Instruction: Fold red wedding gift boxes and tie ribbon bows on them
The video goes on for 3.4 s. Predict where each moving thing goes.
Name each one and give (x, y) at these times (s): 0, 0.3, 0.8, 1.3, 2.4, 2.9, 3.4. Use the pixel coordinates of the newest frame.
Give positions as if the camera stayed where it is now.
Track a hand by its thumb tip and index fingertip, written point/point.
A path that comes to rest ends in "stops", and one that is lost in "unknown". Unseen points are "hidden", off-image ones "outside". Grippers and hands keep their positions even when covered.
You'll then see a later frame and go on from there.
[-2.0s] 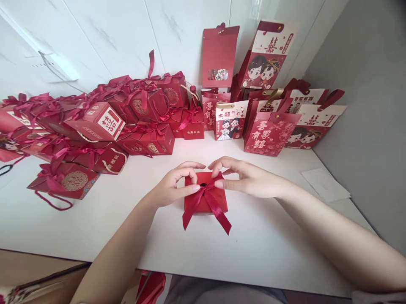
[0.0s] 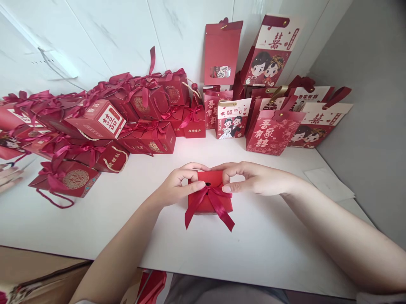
left hand: (205, 182)/(192, 192) (203, 175)/(191, 186) (203, 170)/(194, 181) (199, 167)/(195, 172) (202, 191)/(190, 198) (194, 187)/(190, 182) (192, 168)/(192, 165)
right hand: (222, 191)/(231, 194) (218, 177)/(218, 187) (215, 176)/(227, 182) (214, 173)/(223, 183) (216, 173)/(220, 184) (220, 172)/(218, 168) (225, 163)/(220, 160)

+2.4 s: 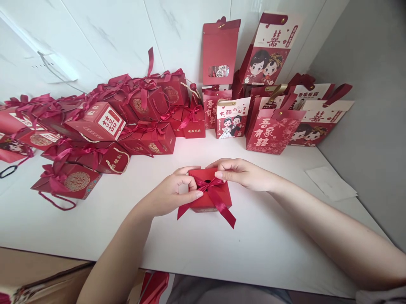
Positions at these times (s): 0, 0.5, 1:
left hand: (202, 192)/(190, 199) (193, 188)/(190, 183) (192, 168)/(192, 165)
right hand: (215, 174)/(220, 184) (219, 173)/(217, 169) (224, 163)/(220, 160)

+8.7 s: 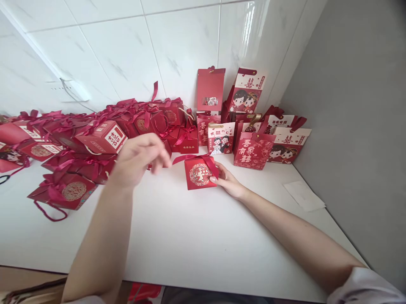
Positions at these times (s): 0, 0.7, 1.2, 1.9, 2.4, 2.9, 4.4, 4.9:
small red gift box with ribbon bow: (201, 172) (199, 165) (198, 165) (197, 164) (198, 167) (199, 161) (200, 170) (192, 178)
left hand: (166, 147)/(163, 153) (194, 173)/(191, 158) (188, 167)/(192, 163) (188, 170)/(187, 155) (187, 168)/(194, 162) (194, 170)/(188, 160) (185, 168)/(188, 163) (172, 165)/(177, 165)
right hand: (210, 179)/(208, 162) (208, 180)/(214, 157) (212, 176)/(210, 158) (210, 181)/(209, 163) (210, 178)/(208, 163) (208, 180)/(215, 156) (218, 170)/(213, 170) (225, 162)/(215, 166)

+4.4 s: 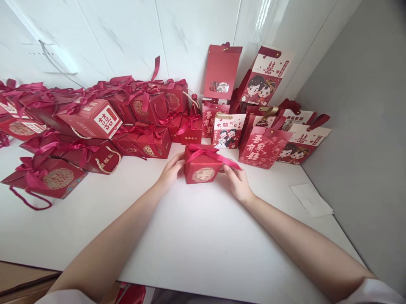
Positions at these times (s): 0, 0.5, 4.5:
small red gift box with ribbon bow: (202, 164) (193, 172) hidden
left hand: (186, 161)/(189, 155) (172, 156)/(177, 156) unknown
right hand: (224, 166)/(217, 165) (232, 158)/(219, 160) (219, 174)/(216, 179)

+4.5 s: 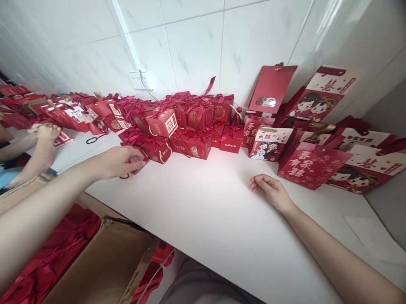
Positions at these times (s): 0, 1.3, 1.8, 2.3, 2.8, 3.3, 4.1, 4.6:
red floral gift bag with gold characters: (311, 165) (275, 167) (254, 171) (254, 170) (264, 165) (252, 158) stops
right hand: (256, 177)/(252, 182) (294, 153)/(287, 141) (283, 158)/(278, 157) (267, 153)/(266, 144) (287, 142)/(283, 141) (268, 141)/(266, 142) (268, 158)/(264, 167) (270, 284)/(250, 256)

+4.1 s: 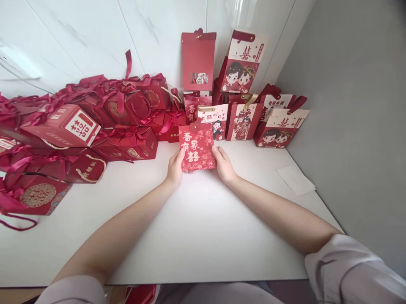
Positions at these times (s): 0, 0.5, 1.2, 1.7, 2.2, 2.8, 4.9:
left hand: (184, 149)/(190, 150) (182, 148)/(190, 151) (183, 150)/(191, 155) (182, 150)/(190, 151) (186, 153)/(193, 154) (187, 153)/(193, 152) (190, 158)/(193, 143)
right hand: (211, 147)/(212, 155) (234, 281)/(212, 260) (230, 190)/(226, 173) (211, 155)/(205, 143) (215, 151)/(208, 144) (215, 152)/(206, 146) (205, 167)/(204, 148)

